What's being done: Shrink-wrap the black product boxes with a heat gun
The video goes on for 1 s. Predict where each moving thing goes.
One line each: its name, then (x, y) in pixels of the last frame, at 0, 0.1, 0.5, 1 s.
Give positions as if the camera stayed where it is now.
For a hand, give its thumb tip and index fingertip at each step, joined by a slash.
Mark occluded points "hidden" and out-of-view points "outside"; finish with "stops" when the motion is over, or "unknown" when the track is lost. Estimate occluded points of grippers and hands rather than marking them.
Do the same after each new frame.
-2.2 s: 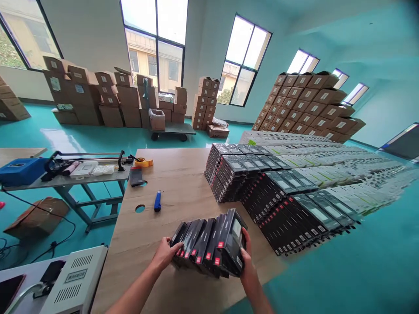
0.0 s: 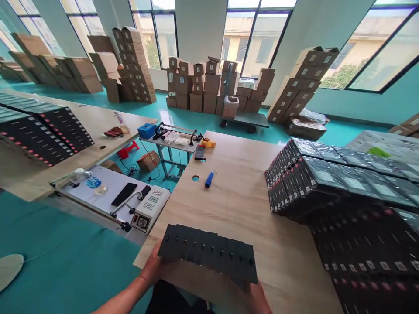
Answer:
right hand: (233, 276)/(234, 268) (230, 276)/(230, 267) (235, 266)/(235, 275) (234, 263)/(235, 279)

